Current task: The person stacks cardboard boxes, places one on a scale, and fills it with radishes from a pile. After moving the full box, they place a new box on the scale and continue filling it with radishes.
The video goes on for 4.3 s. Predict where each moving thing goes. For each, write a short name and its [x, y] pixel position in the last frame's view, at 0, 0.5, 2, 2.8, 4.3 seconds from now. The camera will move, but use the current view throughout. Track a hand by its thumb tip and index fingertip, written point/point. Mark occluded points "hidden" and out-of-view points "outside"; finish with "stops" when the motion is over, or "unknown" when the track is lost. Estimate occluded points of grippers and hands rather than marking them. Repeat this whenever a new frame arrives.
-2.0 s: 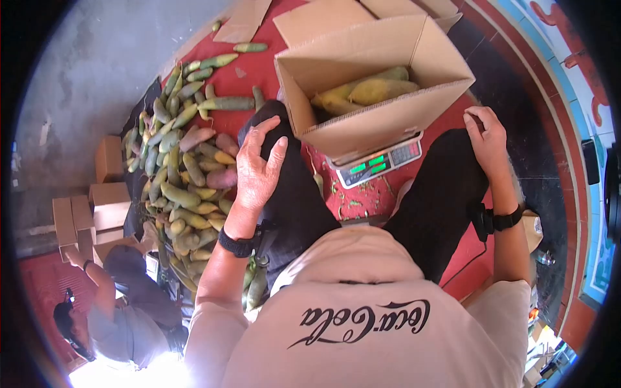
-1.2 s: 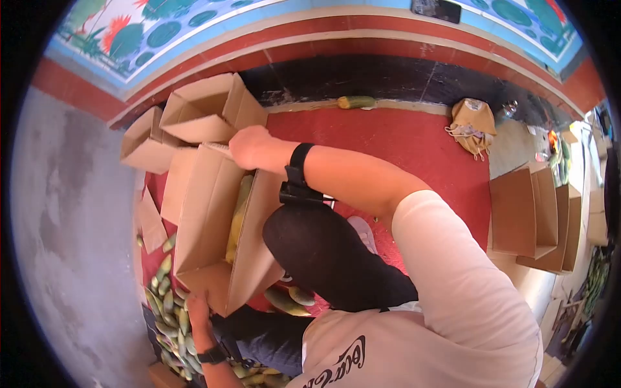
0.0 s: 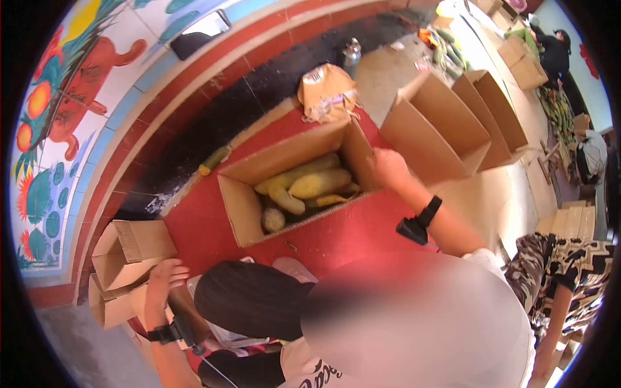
pair of empty cardboard boxes: [454, 126] [453, 124] [173, 180] [133, 353] [152, 354]
left hand: [169, 262]/[179, 264] [166, 349]/[174, 348] outside outside outside
right hand: [368, 158]/[374, 159] [491, 132]/[503, 122] unknown

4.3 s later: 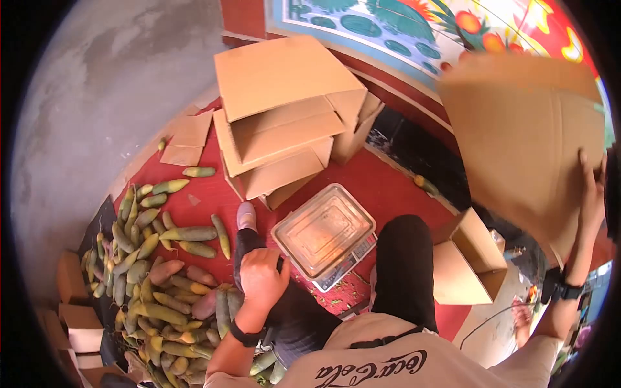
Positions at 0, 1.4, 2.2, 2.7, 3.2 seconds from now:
open cardboard box: [524, 145] [322, 98] stops
left hand: [287, 260]/[279, 257] [282, 255]/[278, 252] [289, 246]/[284, 245] [193, 267]/[192, 265] [198, 250]/[191, 250]
right hand: [584, 155]/[592, 142] [432, 158]/[432, 152] [455, 216]/[454, 211] [444, 209]/[445, 209] [430, 196]/[431, 195]

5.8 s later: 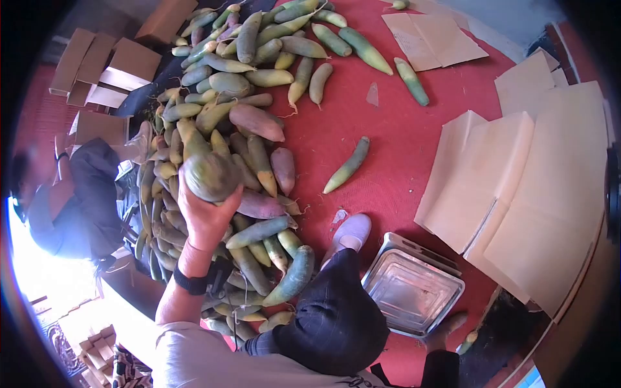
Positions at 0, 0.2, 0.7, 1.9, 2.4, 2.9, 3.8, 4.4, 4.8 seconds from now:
large long green radish: hidden [297, 164] [364, 178] [380, 54] [364, 38] [350, 25] [382, 111] [360, 91] [319, 133]

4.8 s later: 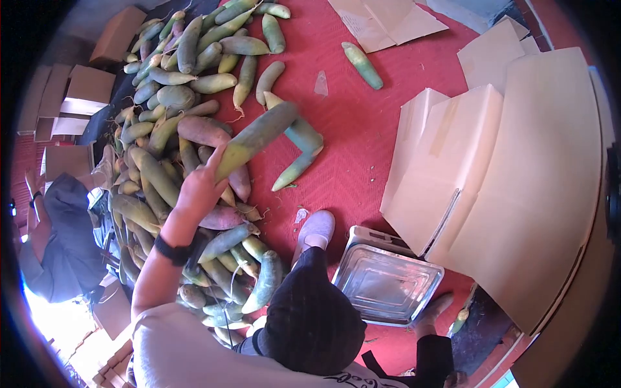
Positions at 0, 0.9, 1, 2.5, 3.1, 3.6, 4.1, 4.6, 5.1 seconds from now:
open cardboard box: [524, 184] [524, 184] [524, 184] [524, 184] [524, 184] [524, 184] [524, 184] [524, 184] [606, 216]
large long green radish: [256, 139] [357, 50] [361, 48] [269, 140] [246, 223] [222, 238] [236, 301] hidden hidden
left hand: [224, 182]/[221, 144] [338, 69]/[334, 44] [346, 65]/[344, 43] [245, 175]/[244, 143] [228, 246]/[222, 225] [183, 246]/[183, 230] [215, 299]/[215, 276] outside unknown
right hand: [449, 376]/[453, 375] [454, 373]/[458, 372] [455, 373]/[459, 371] [438, 382]/[445, 378] outside outside outside outside outside

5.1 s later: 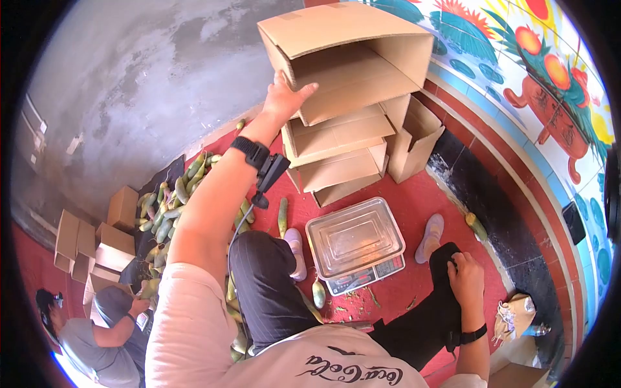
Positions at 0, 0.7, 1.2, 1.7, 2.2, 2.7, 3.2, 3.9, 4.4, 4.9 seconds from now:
open cardboard box: [347, 58] [330, 78] [396, 187] [380, 198] [372, 207] [365, 209] [365, 213] [358, 210] stops
large long green radish: [235, 253] [235, 253] [235, 253] [235, 253] [235, 253] [235, 253] [235, 253] [235, 253] [235, 253] [254, 258]
left hand: [313, 88]/[276, 73] [203, 67]/[210, 76] [201, 137]/[212, 135] [267, 215]/[276, 218] [294, 221]/[300, 224] [295, 221]/[300, 223] [295, 217]/[293, 210] [225, 225]/[228, 221] [241, 294]/[238, 292] [264, 290]/[254, 286]
right hand: [452, 263]/[457, 259] [451, 264]/[456, 258] [427, 317]/[449, 287] [451, 282]/[480, 254] [426, 246]/[438, 224] [423, 242]/[440, 218] [425, 241]/[439, 216] [451, 250]/[452, 238] [459, 261]/[461, 256] [457, 260]/[459, 256]

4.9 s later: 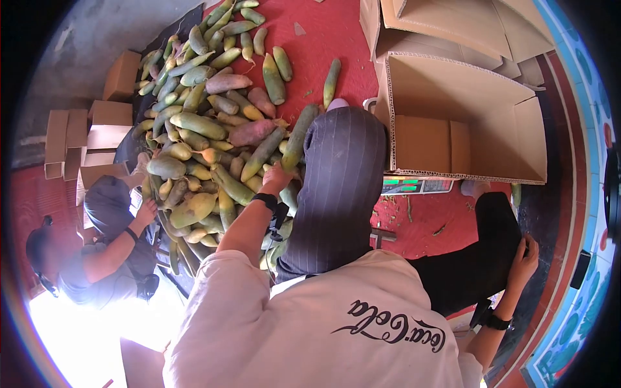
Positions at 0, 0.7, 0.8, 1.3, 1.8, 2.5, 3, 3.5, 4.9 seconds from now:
large long green radish: [300, 136] [292, 133] [287, 133] [291, 56] [478, 128] [460, 127] [430, 144] stops
left hand: [293, 173]/[279, 164] [285, 150]/[280, 163] [275, 151]/[271, 164] [218, 140]/[234, 153] [468, 132]/[433, 143] [461, 136]/[441, 126] [454, 118]/[450, 114] [266, 95]/[271, 97] [269, 179]/[255, 175]
right hand: [526, 240]/[527, 236] [526, 240]/[527, 237] [526, 241]/[528, 238] [527, 246]/[528, 243] [528, 252]/[529, 249] [531, 252]/[532, 248] [530, 251]/[531, 247] [527, 248]/[528, 244] [525, 241]/[526, 239]

